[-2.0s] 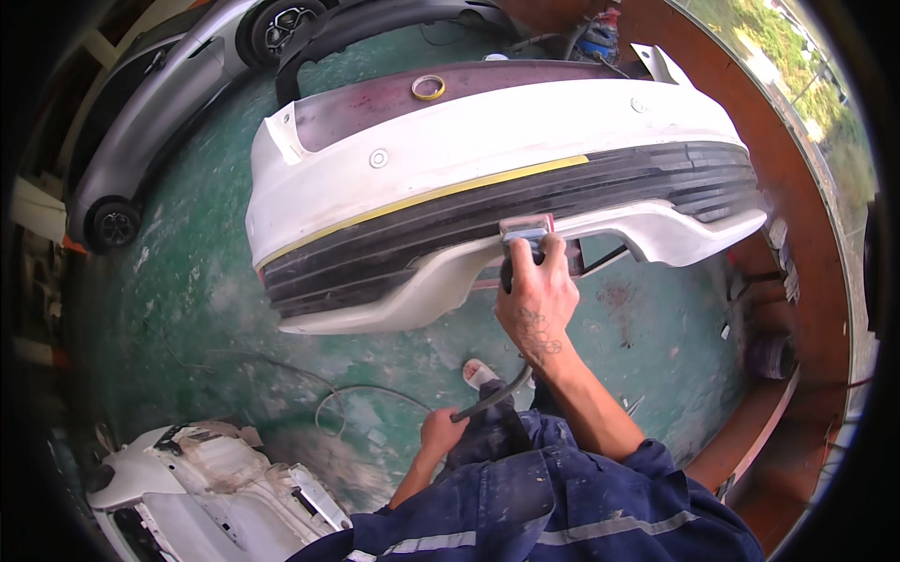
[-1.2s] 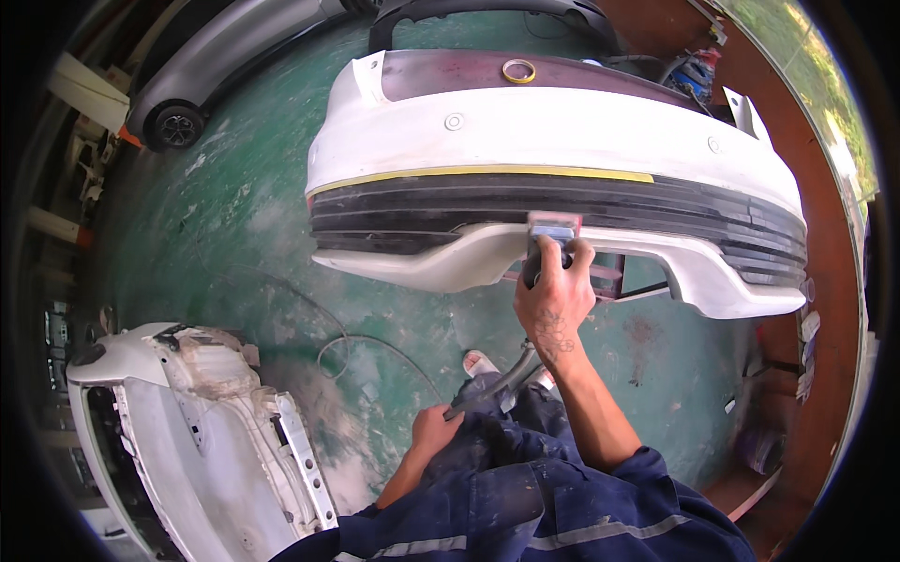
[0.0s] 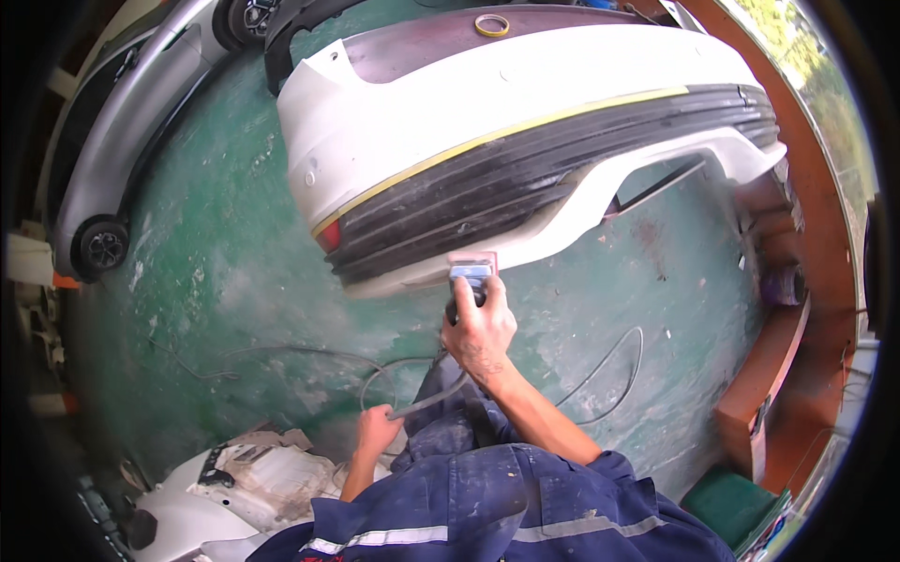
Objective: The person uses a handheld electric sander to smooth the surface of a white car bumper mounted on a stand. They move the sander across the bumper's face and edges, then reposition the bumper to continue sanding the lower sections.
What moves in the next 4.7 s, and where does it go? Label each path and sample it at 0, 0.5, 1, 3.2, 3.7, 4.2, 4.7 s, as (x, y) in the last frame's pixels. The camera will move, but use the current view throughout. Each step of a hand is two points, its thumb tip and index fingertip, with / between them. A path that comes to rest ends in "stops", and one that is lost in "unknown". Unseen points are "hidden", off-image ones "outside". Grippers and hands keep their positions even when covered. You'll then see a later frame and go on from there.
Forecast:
blue and gray handheld sander: (471, 278) (521, 254) (404, 307) (472, 288) (491, 284) (447, 293) (443, 297)
long gray air hose: (390, 417) (365, 388) (279, 350) (507, 383) stops
left hand: (404, 417)/(391, 420) (384, 391)/(372, 396) (289, 355)/(281, 356) (400, 75)/(397, 47) stops
right hand: (456, 309)/(458, 276) (499, 266)/(537, 249) (374, 307)/(401, 307) (451, 283)/(487, 299) (467, 281)/(500, 300) (426, 292)/(458, 307) (426, 293)/(460, 306)

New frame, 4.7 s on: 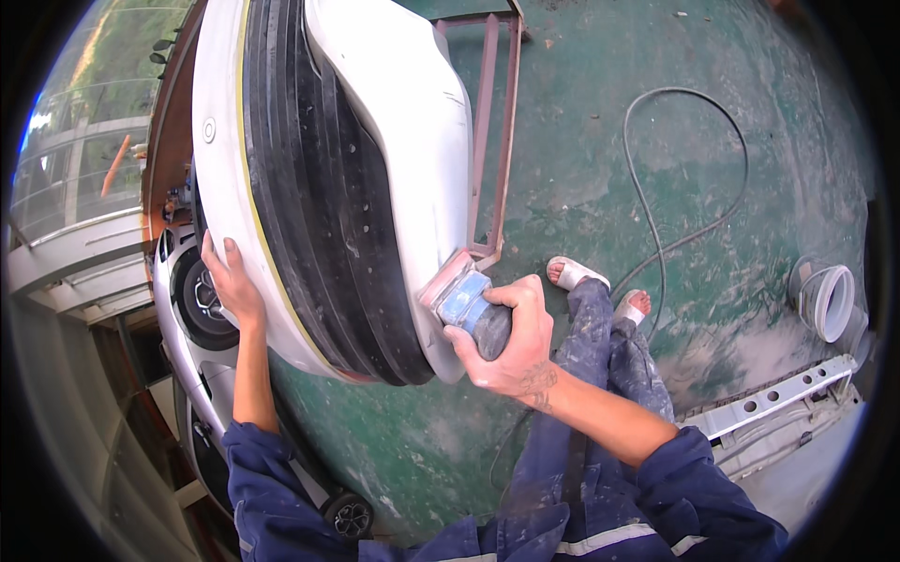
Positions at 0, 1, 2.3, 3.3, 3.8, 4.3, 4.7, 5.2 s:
blue and gray handheld sander: (467, 305) (438, 332) (454, 346) (431, 166) (431, 117) (468, 92) (466, 142) (450, 38)
right hand: (452, 323)/(490, 289) (462, 361)/(457, 344) (454, 372)/(467, 342) (424, 195)/(465, 136) (430, 132)/(468, 86) (458, 99)/(493, 76) (459, 144)/(497, 113) (440, 37)/(483, 16)

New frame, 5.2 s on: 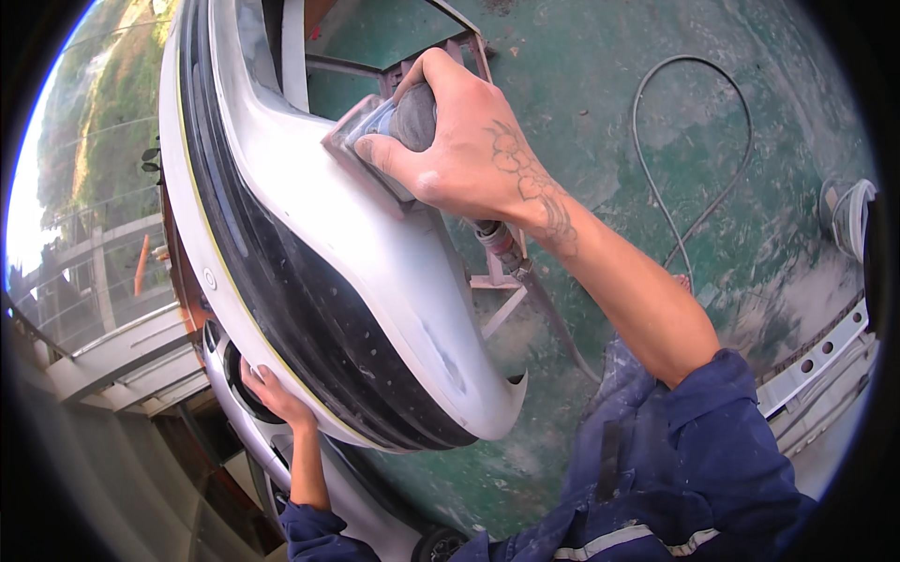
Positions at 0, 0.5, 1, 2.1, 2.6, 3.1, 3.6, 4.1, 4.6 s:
blue and gray handheld sander: (385, 136) (414, 178) (482, 283) (506, 383) (527, 389) (497, 345) (504, 376) (525, 399) (518, 407)
left hand: (257, 369)/(245, 355) (256, 369)/(246, 355) (250, 369)/(242, 355) (241, 361)/(234, 345) (248, 351)/(220, 327) (243, 351)/(223, 324) (232, 347)/(219, 321) stops
right hand: (372, 143)/(411, 92) (414, 191)/(448, 145) (483, 281)/(496, 257) (503, 399)/(519, 363) (521, 397)/(540, 372) (499, 353)/(507, 314) (507, 372)/(522, 346) (521, 399)/(539, 391) (509, 411)/(531, 402)

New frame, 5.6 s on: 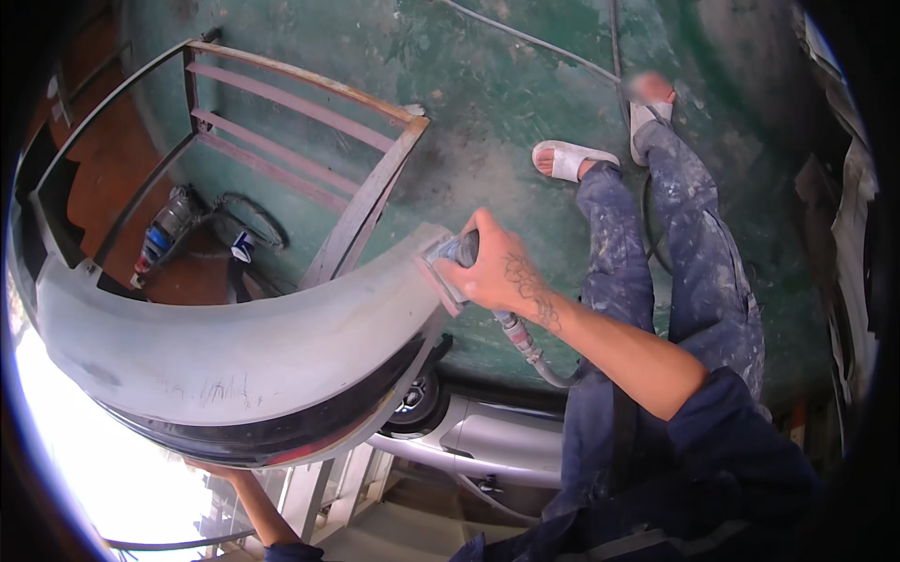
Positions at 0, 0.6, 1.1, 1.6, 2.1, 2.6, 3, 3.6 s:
blue and gray handheld sander: (451, 261) (398, 258) (466, 229) (465, 229) (356, 291) (377, 267) (419, 288) (536, 197)
left hand: (191, 441)/(183, 433) (193, 450)/(186, 443) (192, 453)/(185, 443) (191, 450)/(181, 438) (193, 448)/(186, 433) (194, 449)/(189, 435) (186, 443)/(188, 432) (175, 426)/(173, 428)
right hand: (440, 264)/(471, 236) (376, 246)/(400, 208) (449, 219)/(469, 199) (449, 222)/(474, 199) (334, 290)/(368, 233) (350, 262)/(385, 211) (397, 293)/(436, 247) (529, 201)/(563, 180)

